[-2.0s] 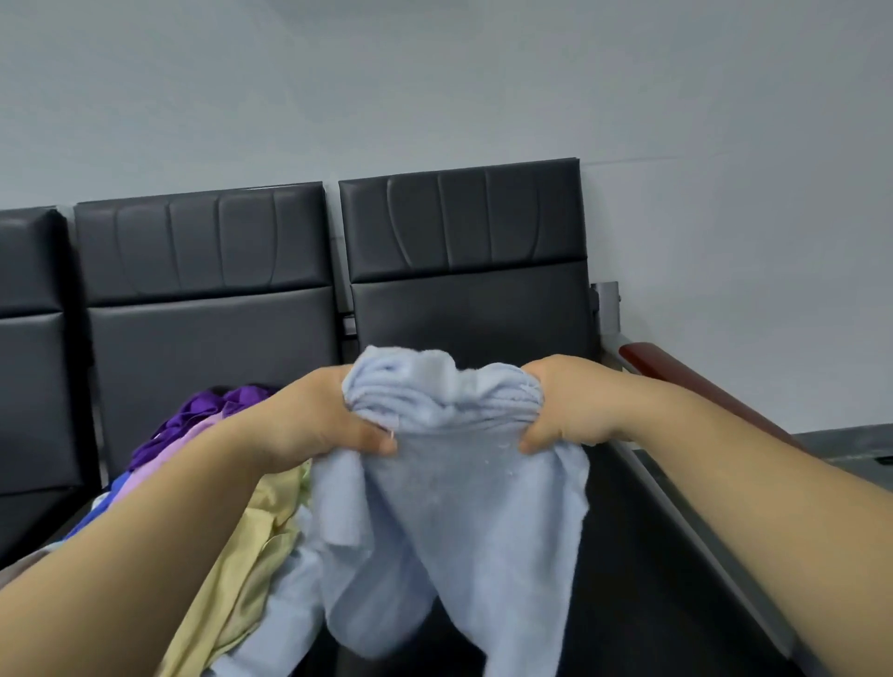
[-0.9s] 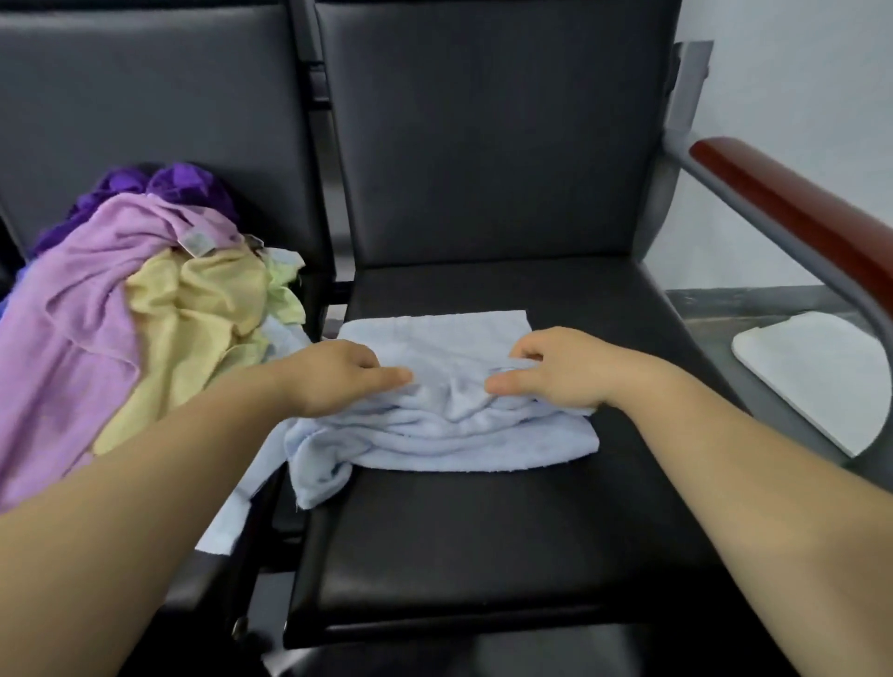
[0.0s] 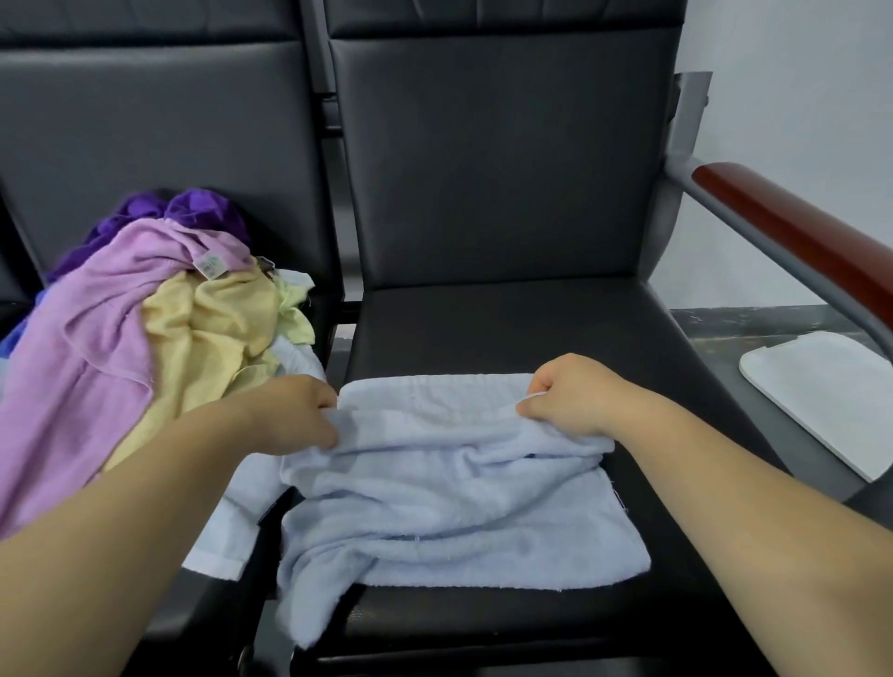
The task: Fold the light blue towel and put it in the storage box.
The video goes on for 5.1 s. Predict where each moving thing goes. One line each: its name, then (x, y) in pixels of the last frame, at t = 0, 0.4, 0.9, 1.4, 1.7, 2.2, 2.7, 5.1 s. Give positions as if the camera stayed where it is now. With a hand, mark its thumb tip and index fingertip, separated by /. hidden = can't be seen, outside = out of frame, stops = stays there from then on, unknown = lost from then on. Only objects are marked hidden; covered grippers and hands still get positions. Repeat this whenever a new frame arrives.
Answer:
light blue towel: (453, 486) (452, 486) (450, 490) (451, 489) (452, 491) (448, 477) (450, 474) (463, 442)
left hand: (329, 441)/(314, 433) (371, 376)/(340, 411) (352, 367)/(326, 392) (343, 368)/(326, 381) (358, 385)/(351, 370) (347, 368)/(341, 367) (295, 364)/(287, 377) (304, 369)/(316, 385)
right hand: (522, 404)/(534, 413) (512, 377)/(520, 383) (529, 379)/(529, 384) (535, 370)/(532, 377) (523, 377)/(525, 366) (552, 369)/(564, 376) (593, 368)/(596, 388) (579, 369)/(579, 370)

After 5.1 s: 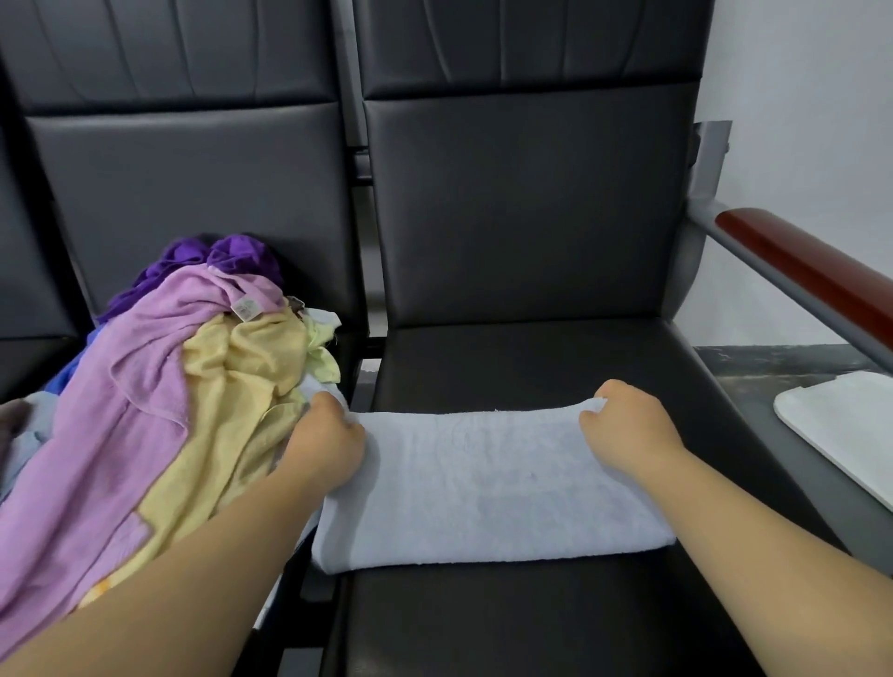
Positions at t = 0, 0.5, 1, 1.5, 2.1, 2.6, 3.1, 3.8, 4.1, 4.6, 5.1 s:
light blue towel: (486, 489) (502, 483) (511, 480) (506, 451) (519, 549) (509, 517) (518, 479) outside outside outside hidden
left hand: (330, 410)/(341, 426) (474, 497)/(465, 484) (470, 503)/(482, 460) (480, 511)/(478, 517) (414, 480)/(413, 486) (430, 436)/(414, 453) (446, 441)/(443, 449) outside outside outside (692, 507)/(703, 466)
right hand: (605, 416)/(605, 416) (581, 461)/(565, 455) (553, 544)/(557, 526) (550, 571)/(568, 543) (560, 473)/(542, 459) (548, 448)/(577, 447) (559, 448)/(560, 440) outside outside outside (820, 500)/(812, 479)

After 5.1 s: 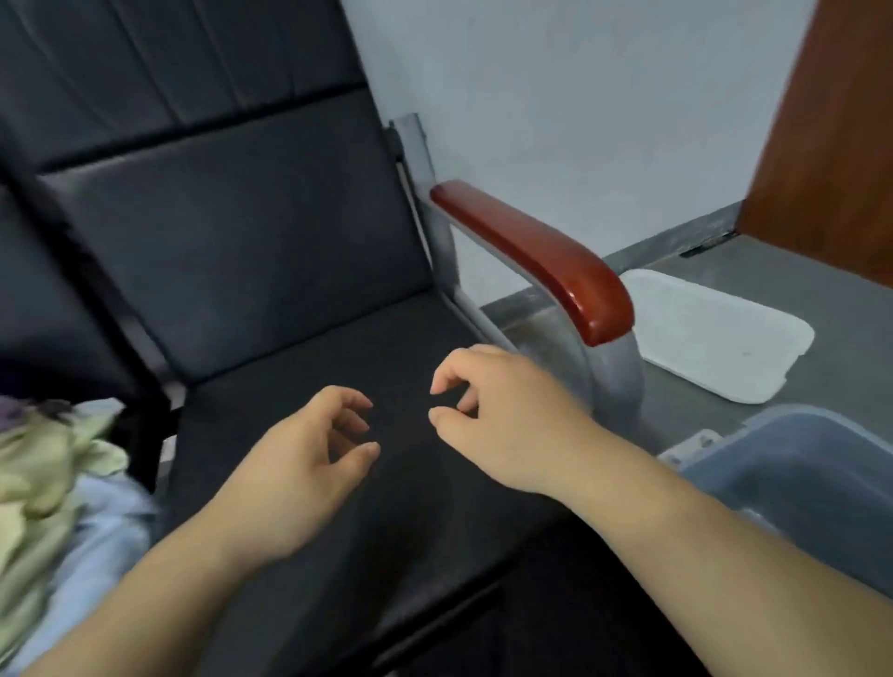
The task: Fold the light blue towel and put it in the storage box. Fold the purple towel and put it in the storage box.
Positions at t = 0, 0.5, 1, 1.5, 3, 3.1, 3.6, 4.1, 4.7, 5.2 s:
pinkish purple towel: outside outside outside outside outside (102, 458) (281, 453) (251, 454) (244, 450) (217, 468)
left hand: (376, 446)/(374, 410) outside outside outside outside (20, 444)/(58, 395) (266, 569)/(273, 522) (165, 515)/(166, 498) (218, 571)/(224, 526) (180, 480)/(187, 490)
right hand: (431, 401)/(430, 388) outside outside outside (22, 391)/outside (132, 362)/(113, 371) (274, 559)/(279, 521) (316, 445)/(294, 452) (257, 492)/(269, 498) (264, 448)/(255, 447)

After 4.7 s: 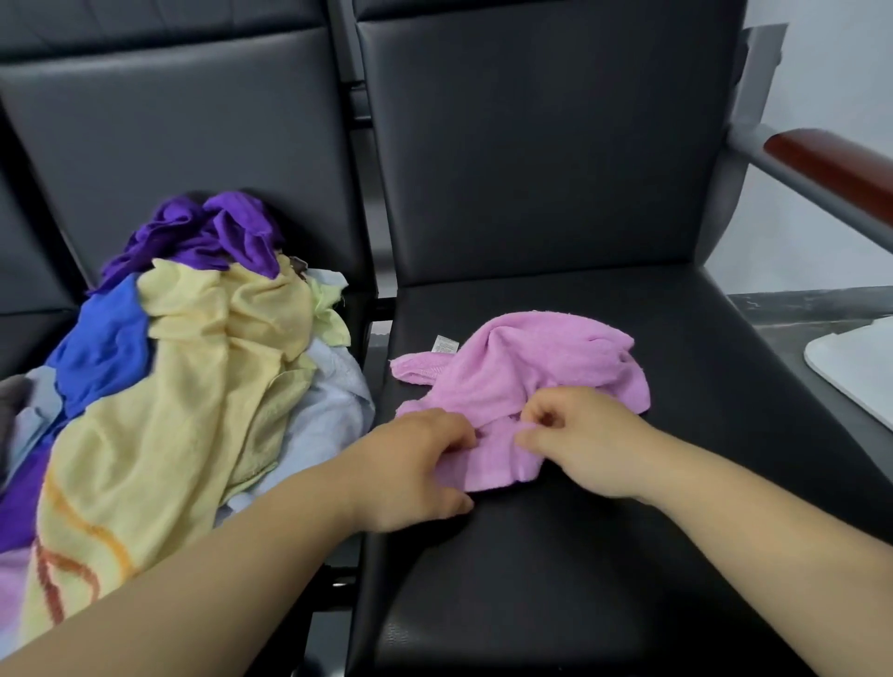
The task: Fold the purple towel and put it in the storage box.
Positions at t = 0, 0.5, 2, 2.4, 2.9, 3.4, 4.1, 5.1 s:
pinkish purple towel: (513, 384) (512, 399) (540, 381) (532, 391) (519, 373) (531, 361) (518, 349) (538, 384)
left hand: (468, 498)/(470, 451) (483, 399)/(481, 411) (459, 366)/(440, 383) (489, 372)/(460, 370) (426, 348)/(441, 332) (451, 367)/(451, 377) (438, 365)/(448, 374) (438, 424)/(452, 401)
right hand: (518, 434)/(532, 448) (556, 396)/(553, 393) (566, 343)/(567, 374) (551, 384)/(549, 392) (573, 408)/(572, 404) (562, 362)/(553, 365) (551, 382)/(537, 374) (586, 338)/(590, 361)

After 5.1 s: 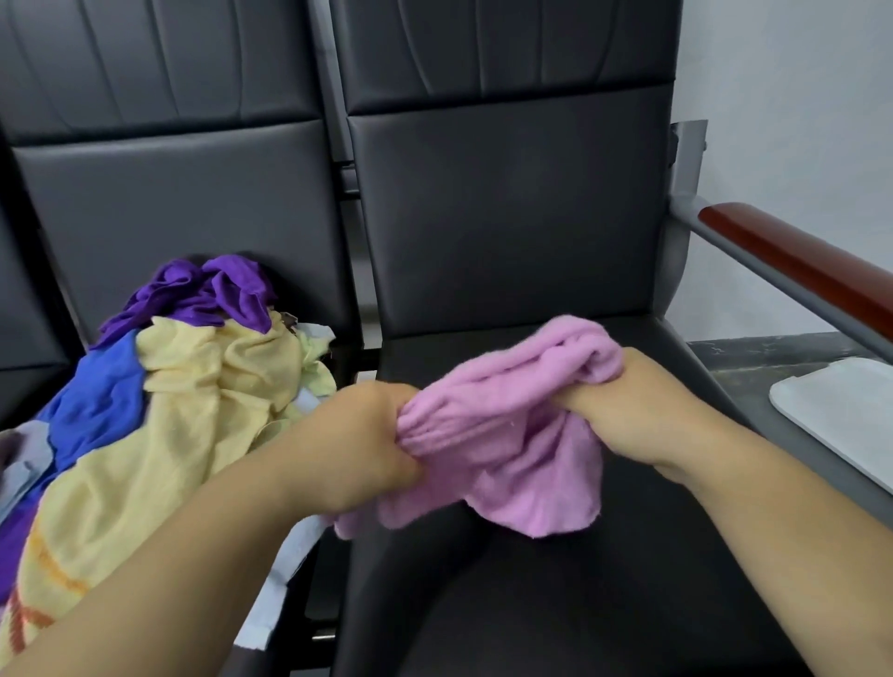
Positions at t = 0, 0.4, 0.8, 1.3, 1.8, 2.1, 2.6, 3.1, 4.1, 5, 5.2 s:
pinkish purple towel: (502, 426) (480, 417) (511, 370) (519, 397) (478, 228) (497, 431) (511, 539) (516, 535) (511, 544) stops
left hand: (413, 464)/(426, 443) (427, 383)/(440, 352) (380, 331)/(395, 323) (373, 268)/(370, 271) (349, 248)/(345, 229) (408, 496)/(390, 461) (447, 513)/(428, 546) (426, 433)/(408, 449) (388, 433)/(385, 445) (378, 413)/(373, 424) (381, 417)/(365, 426)
right hand: (544, 384)/(548, 405) (551, 428)/(554, 442) (547, 382)/(528, 348) (640, 295)/(657, 278) (592, 223)/(594, 221) (548, 482)/(572, 466) (557, 557)/(576, 544) (606, 408)/(593, 410) (592, 419)/(591, 416) (601, 394)/(604, 401) (593, 405)/(607, 403)

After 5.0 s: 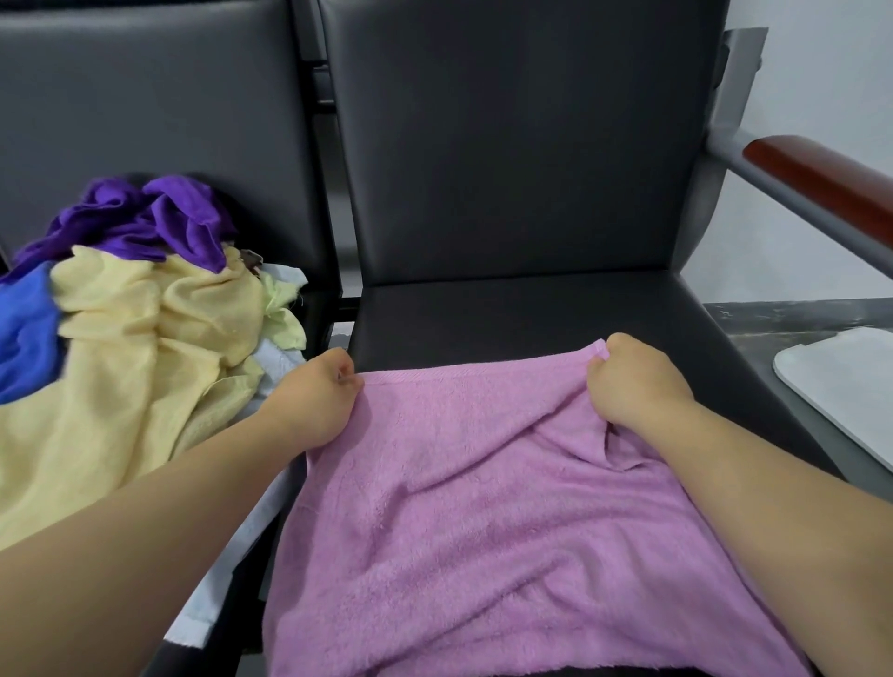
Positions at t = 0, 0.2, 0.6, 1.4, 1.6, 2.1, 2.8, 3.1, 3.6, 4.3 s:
pinkish purple towel: (502, 528) (499, 524) (499, 519) (496, 342) (514, 163) (516, 381) (504, 453) (506, 447) (519, 447) (507, 477)
left hand: (353, 372)/(346, 384) (355, 377)/(337, 387) (343, 376)/(328, 382) (240, 171)/(245, 166) outside (304, 377)/(287, 393) (338, 352)/(340, 373) (361, 359)/(350, 366) (452, 429)/(442, 397) (445, 640)/(502, 571)
right hand: (609, 359)/(612, 368) (600, 372)/(615, 370) (620, 357)/(617, 375) (733, 131)/(742, 124) outside (686, 381)/(674, 398) (678, 365)/(679, 393) (663, 373)/(654, 397) (616, 425)/(607, 425) (571, 577)/(552, 547)

